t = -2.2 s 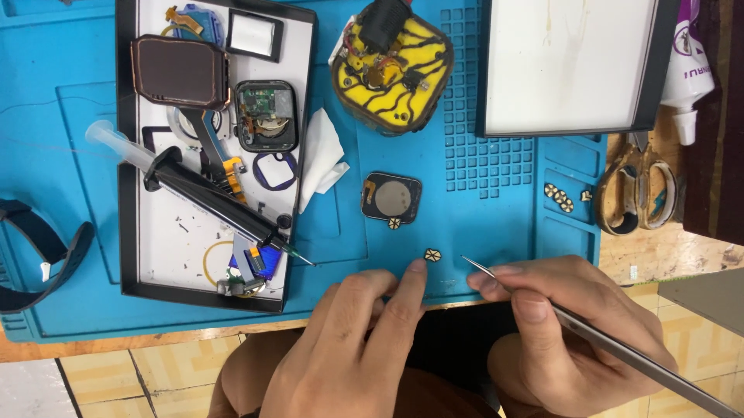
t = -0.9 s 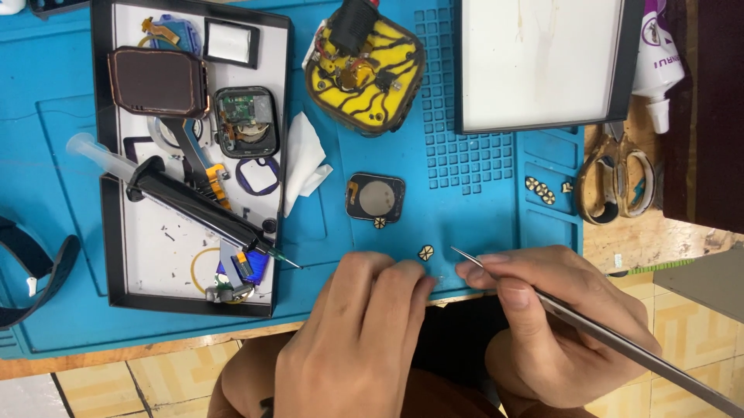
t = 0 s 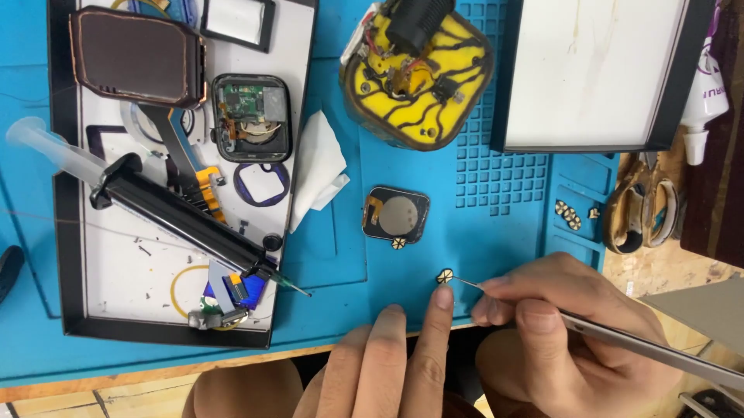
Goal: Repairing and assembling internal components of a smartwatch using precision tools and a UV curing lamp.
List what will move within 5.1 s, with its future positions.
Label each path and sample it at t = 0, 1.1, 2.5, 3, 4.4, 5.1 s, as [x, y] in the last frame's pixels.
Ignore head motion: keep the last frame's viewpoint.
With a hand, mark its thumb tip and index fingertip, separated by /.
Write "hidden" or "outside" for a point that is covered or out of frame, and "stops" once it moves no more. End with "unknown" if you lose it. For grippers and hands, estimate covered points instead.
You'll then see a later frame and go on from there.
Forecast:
metal tweezers: [611, 338] [595, 331] [597, 335] [598, 335] [600, 343] [597, 347]
left hand: [436, 322]/[444, 286] [436, 303]/[442, 282] [438, 311]/[442, 284] stops
right hand: [521, 291]/[488, 284] [503, 288]/[481, 277] [502, 287]/[480, 275] [499, 288]/[482, 277] [507, 309]/[488, 286] [507, 306]/[484, 286]

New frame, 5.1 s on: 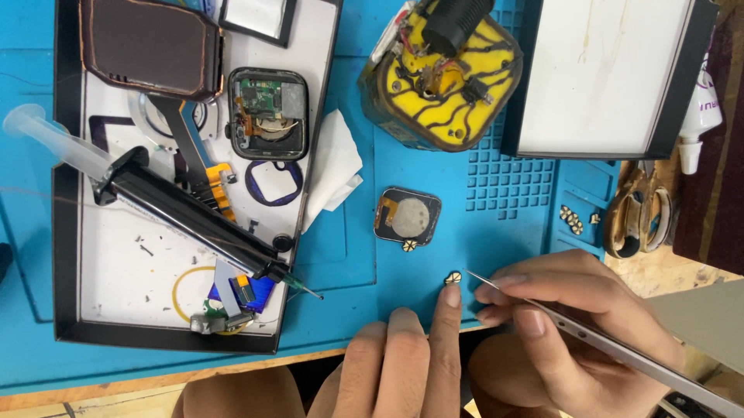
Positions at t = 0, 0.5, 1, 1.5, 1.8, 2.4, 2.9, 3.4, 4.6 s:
right hand: [523, 307]/[498, 288] [522, 305]/[493, 291] [519, 293]/[490, 282] [517, 294]/[489, 284] [515, 293]/[488, 284] [523, 293]/[492, 280] [522, 295]/[491, 281] [522, 293]/[493, 281] [513, 303]/[487, 288]

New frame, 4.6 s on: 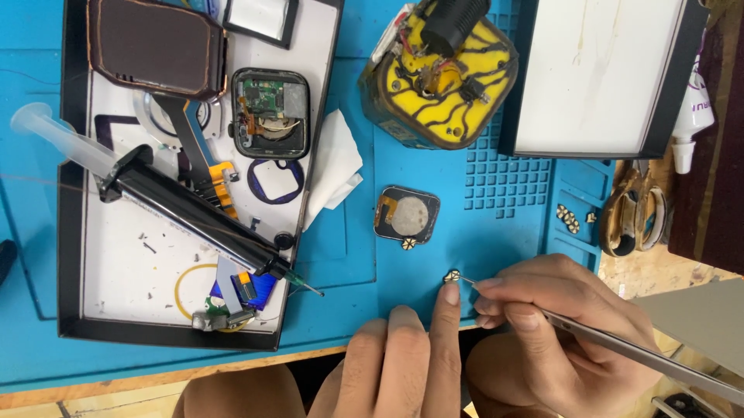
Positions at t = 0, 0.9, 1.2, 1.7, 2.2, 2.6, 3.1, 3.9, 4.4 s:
metal tweezers: [614, 343] [613, 343] [615, 343] [617, 344] [695, 363] outside [742, 383] [625, 290] [601, 265]
tiny black and gold contact disc: [452, 276] [452, 276] [452, 277] [451, 276] [464, 287] [477, 296] [485, 291] [459, 266] [453, 270]
left hand: [449, 305]/[453, 283] [445, 304]/[452, 281] [448, 306]/[451, 283] [451, 304]/[452, 284] [467, 336]/[456, 319] [491, 316]/[464, 316] [477, 313]/[469, 304] [456, 304]/[454, 275] [459, 296]/[438, 281]
right hand: [509, 297]/[484, 284] [517, 302]/[485, 285] [511, 298]/[487, 284] [513, 299]/[487, 285] [609, 328]/[553, 297] [650, 334]/[597, 298] [629, 334]/[592, 298] [560, 277]/[546, 264] [532, 249]/[514, 253]

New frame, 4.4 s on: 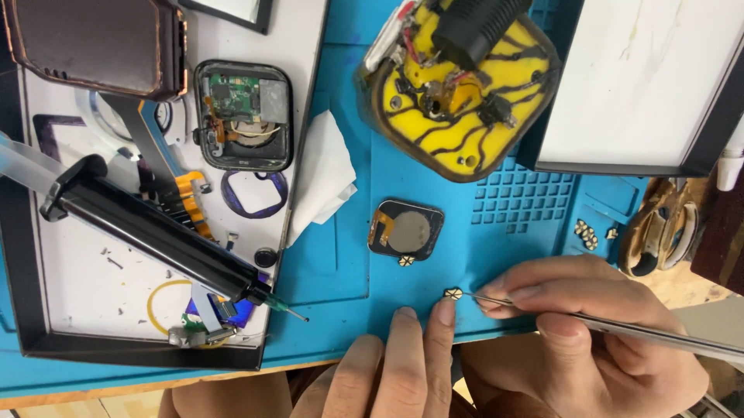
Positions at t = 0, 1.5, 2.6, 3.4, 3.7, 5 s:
metal tweezers: [628, 330] [620, 334] [625, 335] [632, 336] [635, 336] outside
left hand: [458, 320]/[436, 308] [461, 312]/[418, 316] [459, 310]/[417, 317] [459, 314]/[433, 309] [456, 314]/[435, 310] outside
right hand: [548, 299]/[524, 293] [526, 300]/[509, 288] [532, 301]/[514, 289] [535, 302]/[522, 290] [537, 303]/[522, 289] outside

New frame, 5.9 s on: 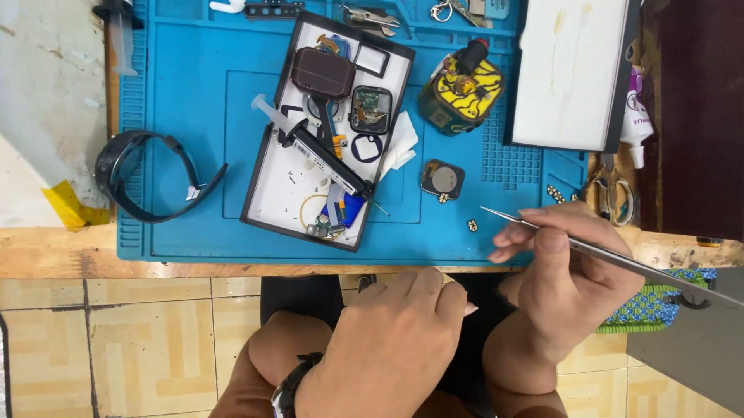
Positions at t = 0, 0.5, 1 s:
metal tweezers: [611, 258] [488, 264] [480, 257]
left hand: [467, 308]/[436, 317] [419, 316]/[413, 335] [412, 310]/[407, 330]
right hand: [548, 229]/[527, 216] [436, 227]/[424, 224] [426, 220]/[419, 219]

